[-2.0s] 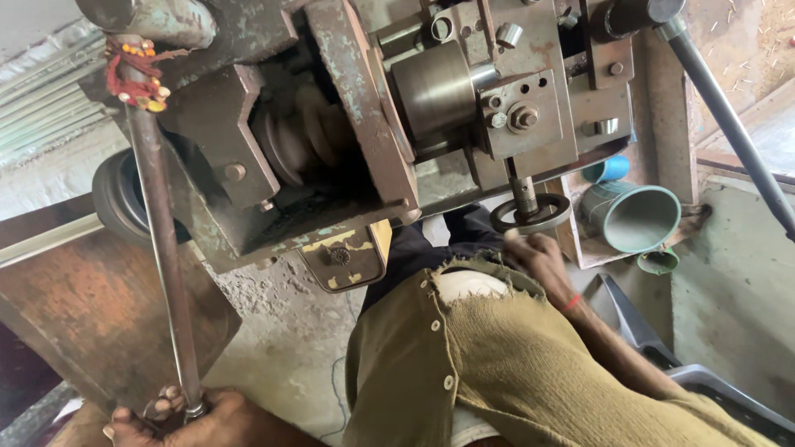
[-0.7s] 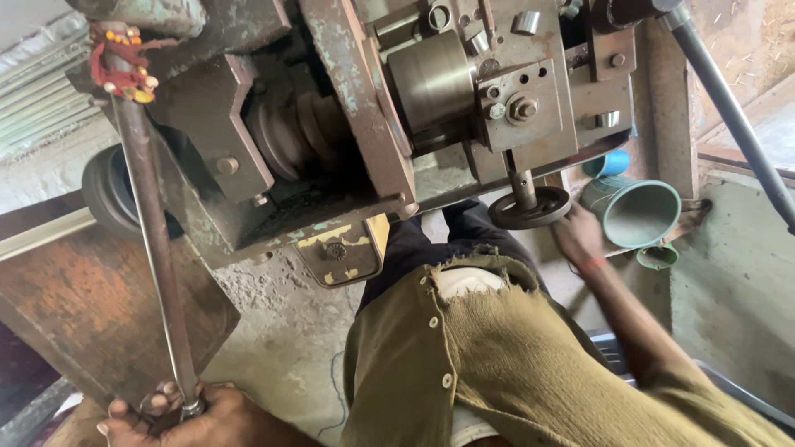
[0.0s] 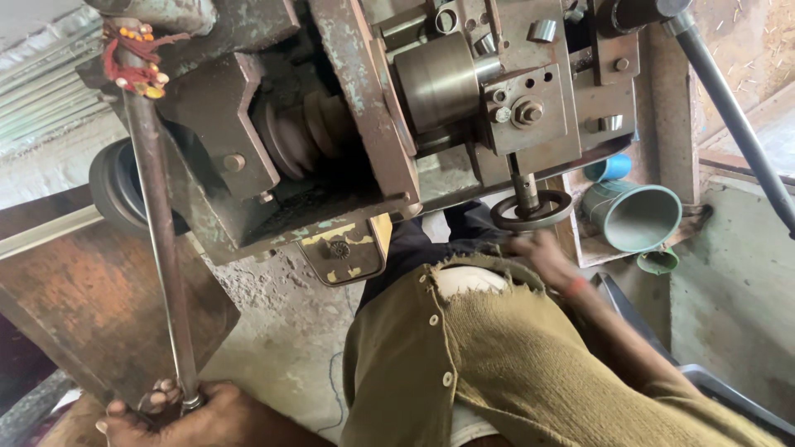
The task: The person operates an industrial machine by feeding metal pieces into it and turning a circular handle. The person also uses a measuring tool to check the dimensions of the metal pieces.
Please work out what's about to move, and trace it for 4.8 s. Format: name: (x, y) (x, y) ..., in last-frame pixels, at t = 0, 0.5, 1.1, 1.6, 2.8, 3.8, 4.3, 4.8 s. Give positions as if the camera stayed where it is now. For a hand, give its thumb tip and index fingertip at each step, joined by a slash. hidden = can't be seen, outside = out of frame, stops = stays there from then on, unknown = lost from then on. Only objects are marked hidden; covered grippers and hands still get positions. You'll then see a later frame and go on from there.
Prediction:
left hand: (151, 413)/(111, 420) (143, 432)/(120, 417) (122, 436)/(122, 410) (138, 427)/(115, 424) (149, 414)/(109, 425) (138, 421)/(125, 410) (149, 408)/(116, 420) (171, 391)/(129, 420)
right hand: (520, 237)/(511, 225) (544, 218)/(530, 234) (592, 202)/(555, 222) (505, 230)/(507, 234) (522, 223)/(522, 213) (597, 200)/(557, 223) (505, 220)/(508, 223) (528, 227)/(526, 214)

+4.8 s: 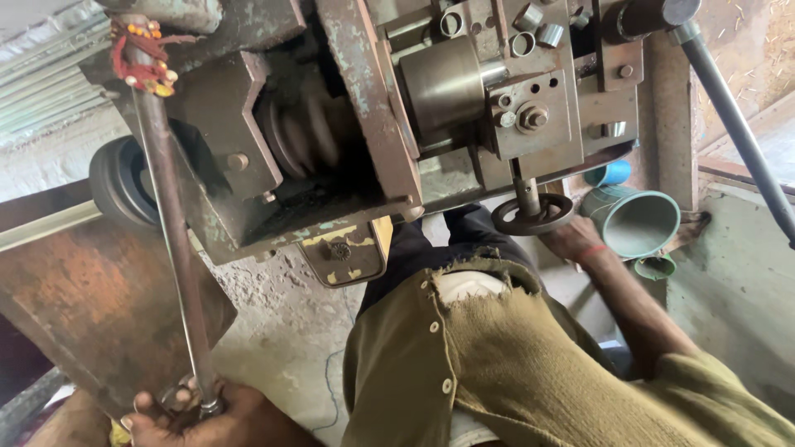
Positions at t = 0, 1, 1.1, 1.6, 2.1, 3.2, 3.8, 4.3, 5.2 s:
left hand: (172, 386)/(131, 415) (154, 400)/(111, 413) (151, 398)/(113, 408) (151, 409)/(128, 406) (149, 408)/(120, 404) (145, 406)/(111, 411) (118, 431)/(121, 408) (148, 410)/(118, 408) (169, 402)/(128, 426)
right hand: (530, 226)/(529, 214) (585, 211)/(548, 222) (592, 208)/(551, 220) (602, 200)/(562, 222) (528, 218)/(525, 217) (504, 237)/(508, 234) (599, 201)/(556, 214) (589, 201)/(563, 236) (531, 222)/(533, 211)

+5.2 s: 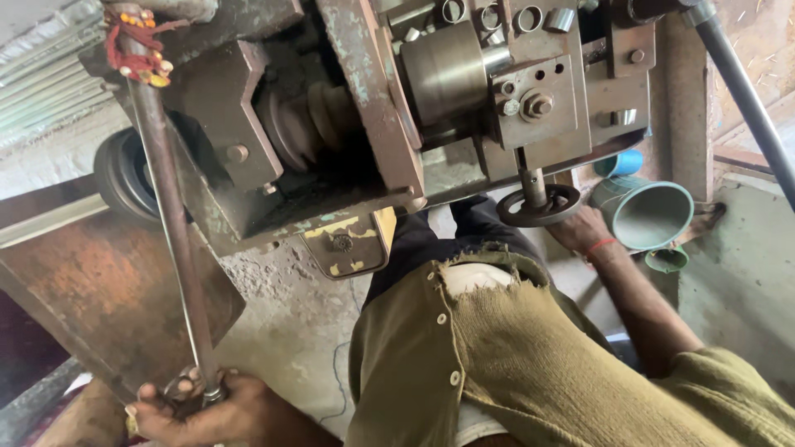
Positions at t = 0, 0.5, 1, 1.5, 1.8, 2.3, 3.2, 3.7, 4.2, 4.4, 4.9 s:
left hand: (176, 393)/(136, 415) (115, 416)/(126, 396) (126, 415)/(129, 399) (123, 413)/(131, 396) (126, 419)/(131, 399) (169, 386)/(131, 403) (146, 416)/(113, 408) (128, 408)/(136, 395) (124, 411)/(135, 393) (127, 414)/(127, 397) (184, 388)/(139, 414)
right hand: (539, 220)/(540, 208) (531, 220)/(532, 213) (602, 198)/(562, 210) (609, 194)/(571, 225) (522, 221)/(525, 235) (520, 238)/(510, 232) (527, 229)/(524, 230) (607, 197)/(567, 215) (580, 206)/(557, 232) (513, 220)/(512, 226) (525, 224)/(512, 216)

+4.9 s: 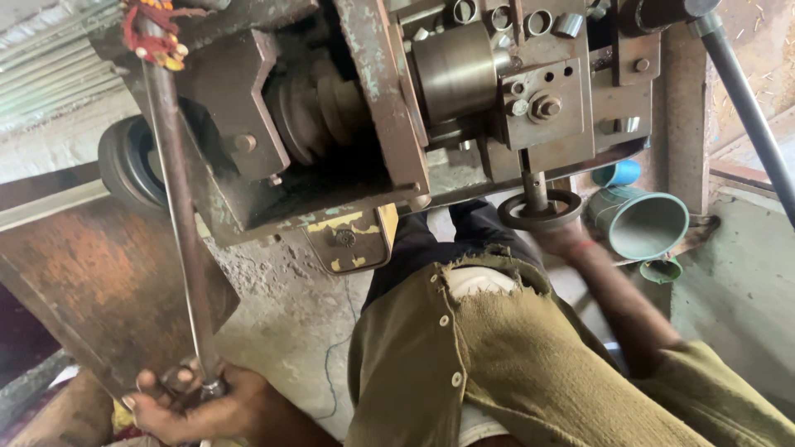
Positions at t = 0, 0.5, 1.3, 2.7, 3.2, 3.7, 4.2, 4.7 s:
left hand: (178, 382)/(132, 408) (166, 376)/(113, 397) (169, 366)/(116, 395) (191, 354)/(116, 399) (168, 361)/(111, 399) (163, 363)/(113, 399) (147, 390)/(110, 398) (157, 372)/(110, 396)
right hand: (522, 225)/(509, 217) (559, 226)/(551, 216) (604, 198)/(561, 205) (525, 227)/(507, 214) (515, 230)/(521, 231) (608, 202)/(566, 207) (567, 222)/(553, 238) (541, 239)/(534, 242)

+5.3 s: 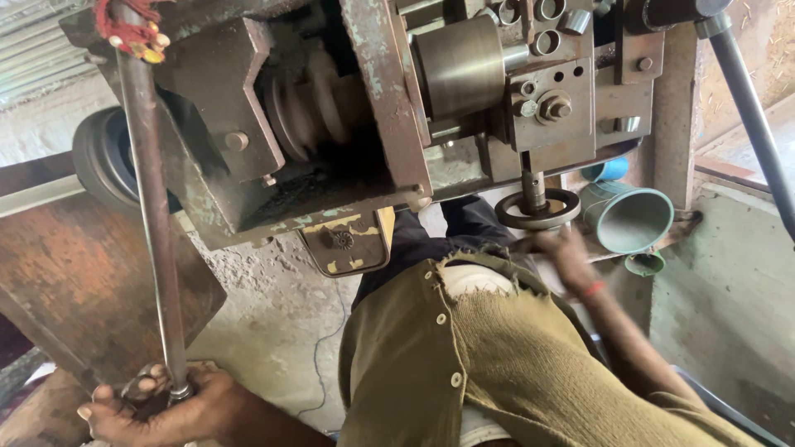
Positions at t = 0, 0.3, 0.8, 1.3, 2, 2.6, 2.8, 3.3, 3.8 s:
left hand: (142, 387)/(96, 403) (143, 390)/(95, 408) (135, 389)/(95, 401) (101, 427)/(94, 400) (154, 401)/(105, 425) (126, 393)/(83, 406) (134, 399)/(93, 420) (112, 411)/(83, 419) (117, 420)/(87, 412)
right hand: (533, 236)/(527, 226) (507, 230)/(507, 224) (600, 203)/(554, 211) (589, 206)/(556, 233) (525, 234)/(522, 232) (533, 217)/(531, 205) (520, 230)/(521, 246) (606, 203)/(560, 212) (547, 222)/(533, 239)

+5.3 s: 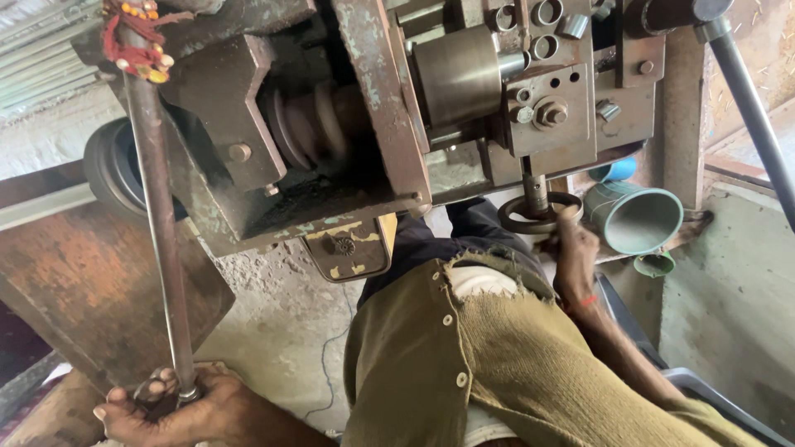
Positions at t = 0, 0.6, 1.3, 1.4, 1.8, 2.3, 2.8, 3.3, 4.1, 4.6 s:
left hand: (148, 382)/(112, 400) (160, 390)/(118, 405) (153, 382)/(113, 409) (160, 386)/(118, 417) (152, 385)/(112, 407) (122, 407)/(106, 408) (102, 418)/(114, 399) (127, 414)/(113, 404) (165, 385)/(109, 418) (98, 417)/(109, 402)
right hand: (568, 216)/(545, 235) (608, 196)/(568, 227) (538, 244)/(529, 244) (506, 237)/(508, 239) (507, 235)/(509, 222) (540, 225)/(530, 242) (603, 198)/(560, 218) (505, 226)/(505, 232) (519, 224)/(518, 218) (510, 236)/(509, 227)

